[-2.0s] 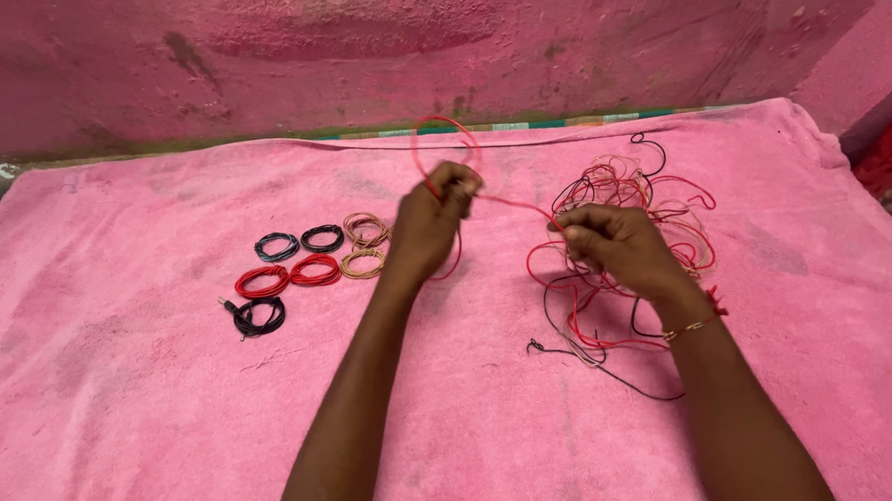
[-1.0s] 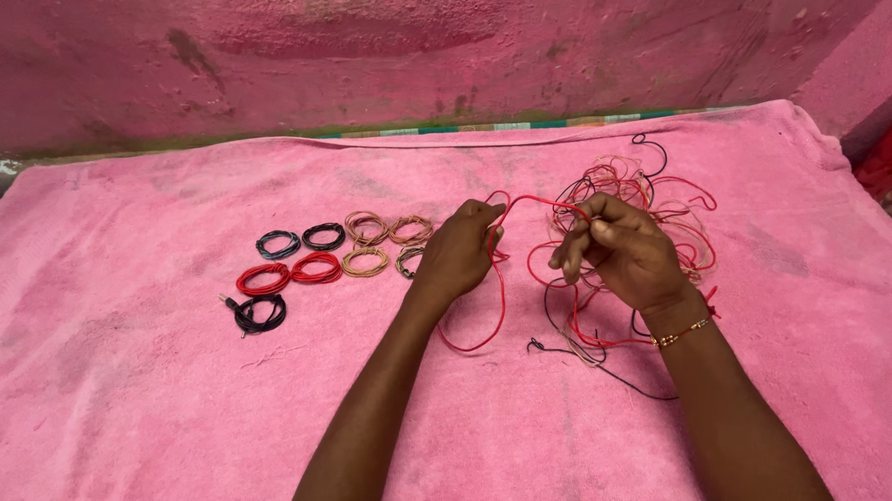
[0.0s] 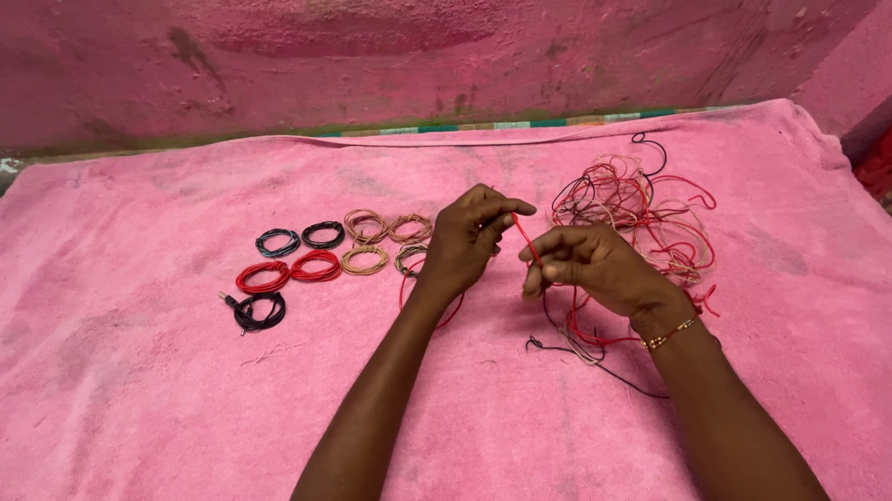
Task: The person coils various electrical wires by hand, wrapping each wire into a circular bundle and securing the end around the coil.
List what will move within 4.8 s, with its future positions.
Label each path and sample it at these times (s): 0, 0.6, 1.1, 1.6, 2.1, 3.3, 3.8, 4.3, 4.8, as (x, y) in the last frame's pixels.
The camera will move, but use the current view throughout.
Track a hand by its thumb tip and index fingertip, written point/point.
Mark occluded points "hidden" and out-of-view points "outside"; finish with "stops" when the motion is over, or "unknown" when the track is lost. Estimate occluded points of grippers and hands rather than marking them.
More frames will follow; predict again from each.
red electrical wire: (519, 225) (519, 228) (519, 228) (527, 229) (525, 246) (503, 259) (502, 262) (509, 257) (529, 231)
left hand: (515, 218)/(527, 208) (507, 217)/(522, 202) (505, 215)/(517, 204) (507, 247)/(526, 238) (524, 264)/(535, 268) (498, 236)/(492, 237) (494, 231)/(490, 243) (495, 253)/(509, 255) (516, 271)/(526, 278)
right hand: (546, 270)/(529, 260) (530, 260)/(515, 251) (530, 250)/(510, 239) (531, 240)/(524, 216) (543, 222)/(534, 204) (507, 273)/(488, 259) (505, 278)/(489, 269) (515, 264)/(497, 249) (529, 235)/(522, 211)

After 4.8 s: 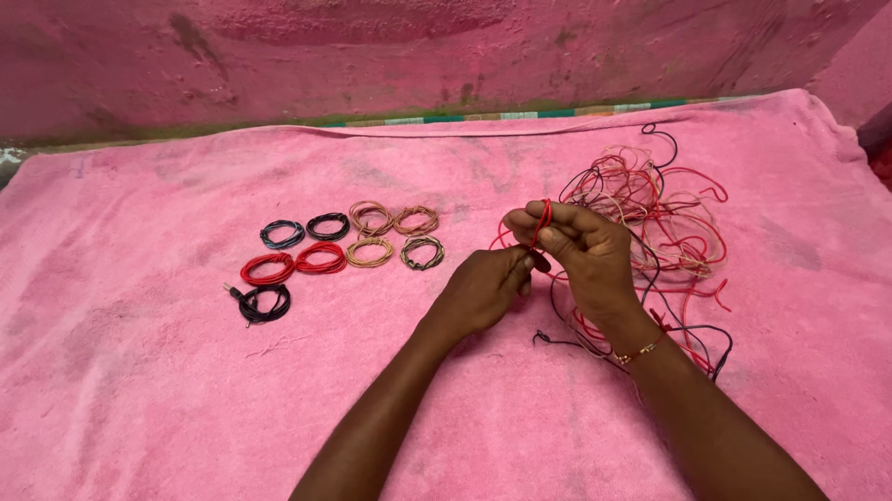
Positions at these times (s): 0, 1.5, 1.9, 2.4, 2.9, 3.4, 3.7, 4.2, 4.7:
red electrical wire: (541, 225) (510, 266) (508, 266) (507, 258) (536, 238) (556, 213) (531, 234) (508, 264) (512, 259)
left hand: (527, 265)/(536, 273) (505, 253)/(513, 245) (489, 243)/(505, 237) (493, 229)/(505, 233) (517, 249)/(523, 253) (536, 275)/(537, 277) (534, 270)/(526, 262) (495, 233)/(497, 227) (468, 240)/(486, 234)
right hand: (541, 229)/(534, 205) (520, 261)/(503, 255) (515, 266)/(493, 258) (514, 259)/(495, 259) (543, 240)/(528, 227) (568, 217)/(551, 194) (563, 228)/(526, 226) (536, 261)/(499, 256) (528, 257)/(498, 254)

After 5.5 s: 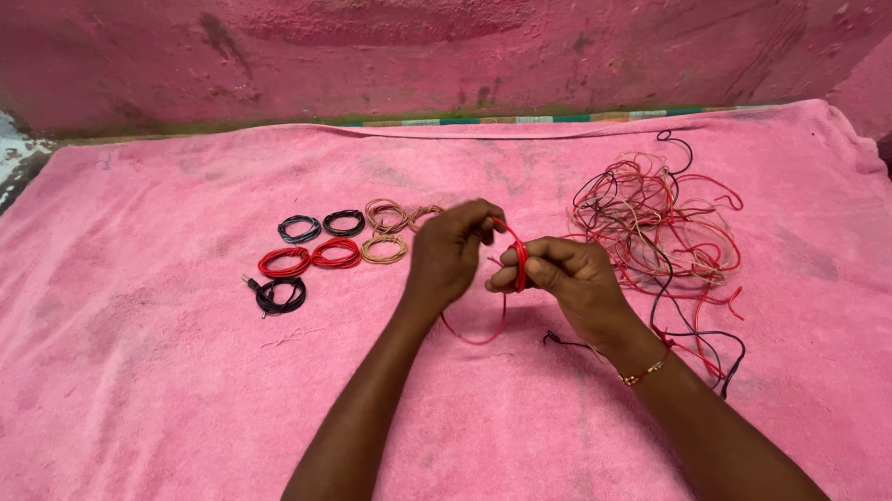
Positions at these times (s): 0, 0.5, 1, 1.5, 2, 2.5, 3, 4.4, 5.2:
red electrical wire: (520, 266) (548, 223) (542, 234) (516, 276) (514, 275) (532, 236) (541, 226) (505, 266) (525, 245)
left hand: (483, 227)/(501, 221) (527, 273)/(532, 274) (529, 262)/(518, 259) (505, 253)/(505, 246) (479, 237)/(501, 238) (506, 262)/(515, 271) (524, 275)/(528, 276) (497, 248)/(498, 245) (522, 252)/(514, 244)
right hand: (528, 263)/(509, 260) (628, 225)/(543, 201) (591, 232)/(536, 219) (545, 251)/(507, 265) (552, 273)/(502, 271) (586, 248)/(525, 218) (572, 240)/(535, 207) (510, 277)/(493, 272) (519, 258)/(516, 248)

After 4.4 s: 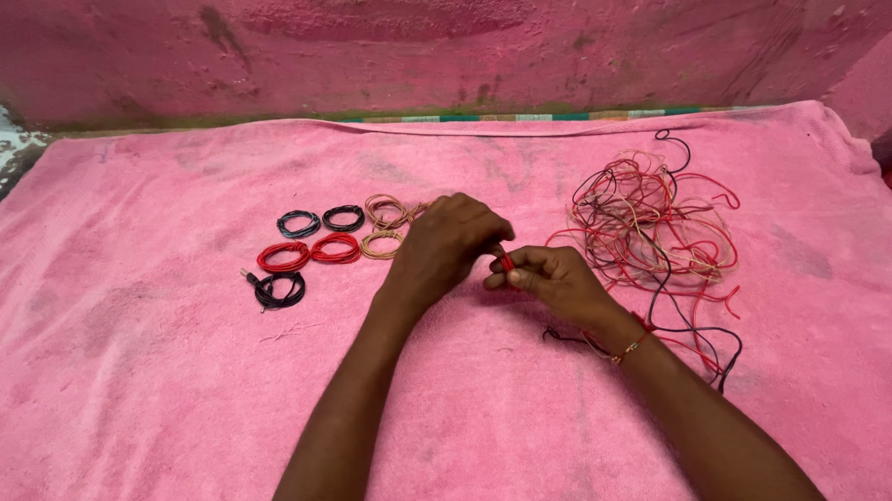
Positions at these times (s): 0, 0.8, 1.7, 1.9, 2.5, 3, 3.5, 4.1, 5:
red electrical wire: (505, 262) (525, 241) (525, 241) (526, 241) (512, 245) (520, 251) (525, 255) stops
left hand: (497, 243)/(498, 240) (522, 248)/(514, 240) (517, 245)/(515, 234) (516, 243)/(514, 232) (500, 237)/(499, 224) (507, 241)/(507, 228) (511, 247)/(512, 233) (515, 247)/(518, 231) (517, 244)/(524, 230)
right hand: (510, 273)/(493, 268) (519, 254)/(516, 244) (522, 253)/(516, 242) (521, 252)/(518, 240) (522, 251)/(521, 237) (518, 254)/(539, 202) (524, 247)/(535, 214) (523, 247)/(534, 214) (545, 235)/(536, 226)

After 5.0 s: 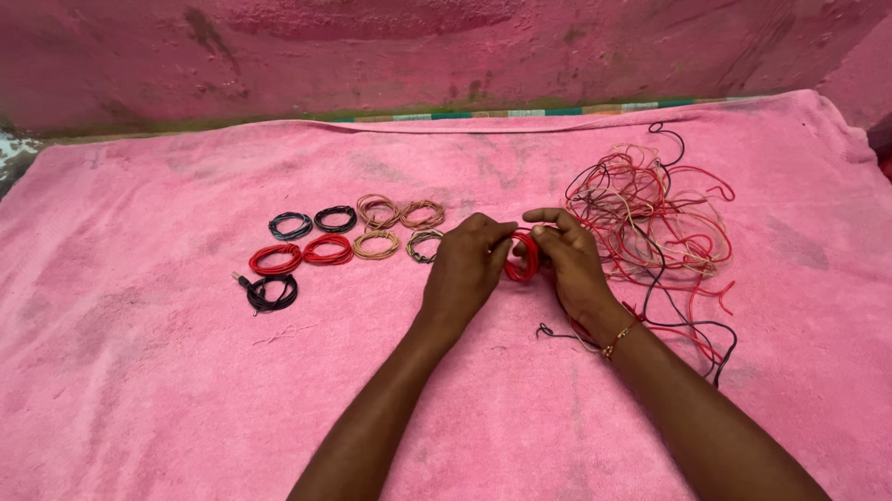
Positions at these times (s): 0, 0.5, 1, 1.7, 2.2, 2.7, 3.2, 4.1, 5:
red electrical wire: (523, 256) (512, 255) (512, 256) (504, 255) (513, 264) (517, 274) (524, 268) (532, 253) (508, 251)
left hand: (509, 240)/(516, 226) (497, 240)/(501, 234) (500, 249)/(503, 247) (496, 240)/(499, 239) (509, 247)/(514, 240) (515, 257)/(521, 253) (520, 260)/(522, 243) (521, 256)/(534, 229) (499, 243)/(502, 234)
right hand: (538, 230)/(528, 221) (515, 251)/(510, 246) (516, 247)/(523, 222) (515, 265)/(501, 254) (520, 245)/(524, 238) (527, 239)/(527, 236) (535, 226)/(530, 233) (543, 217)/(544, 200) (516, 247)/(515, 216)

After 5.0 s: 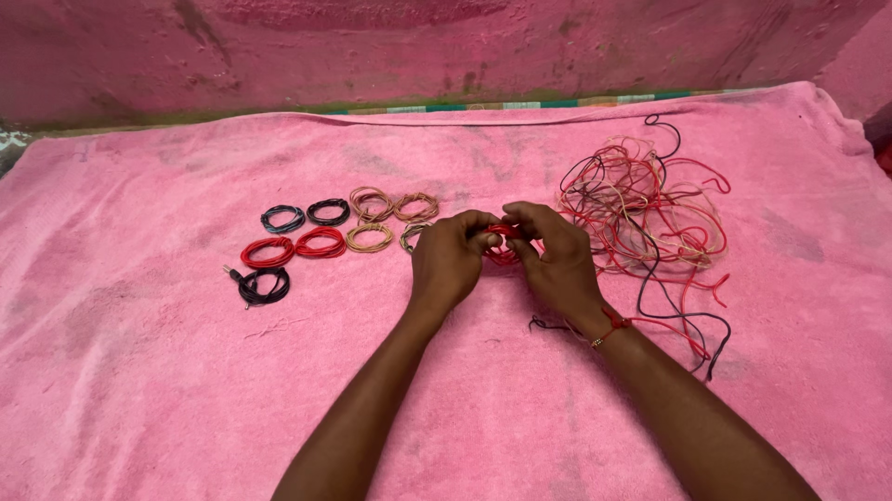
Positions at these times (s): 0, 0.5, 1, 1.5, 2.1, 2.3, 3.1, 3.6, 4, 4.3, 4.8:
red electrical wire: (503, 244) (505, 253) (514, 260) (521, 259) (513, 253) (498, 239) (506, 240) (509, 247) (508, 249) (504, 242) (496, 238)
left hand: (494, 236)/(497, 227) (499, 237)/(498, 227) (507, 244)/(510, 232) (507, 246)/(527, 226) (500, 237)/(509, 222) (494, 226)/(495, 210) (501, 238)/(498, 231) (492, 250)/(507, 257) (489, 246)/(512, 253) (481, 231)/(500, 248) (504, 242)/(492, 247)
right hand: (511, 239)/(510, 208) (512, 245)/(508, 242) (523, 229)/(525, 229) (530, 223)/(527, 227) (526, 227)/(513, 219) (498, 256)/(494, 214) (523, 230)/(518, 217) (524, 226)/(512, 221) (537, 226)/(525, 213) (532, 224)/(516, 210) (520, 229)/(508, 222)

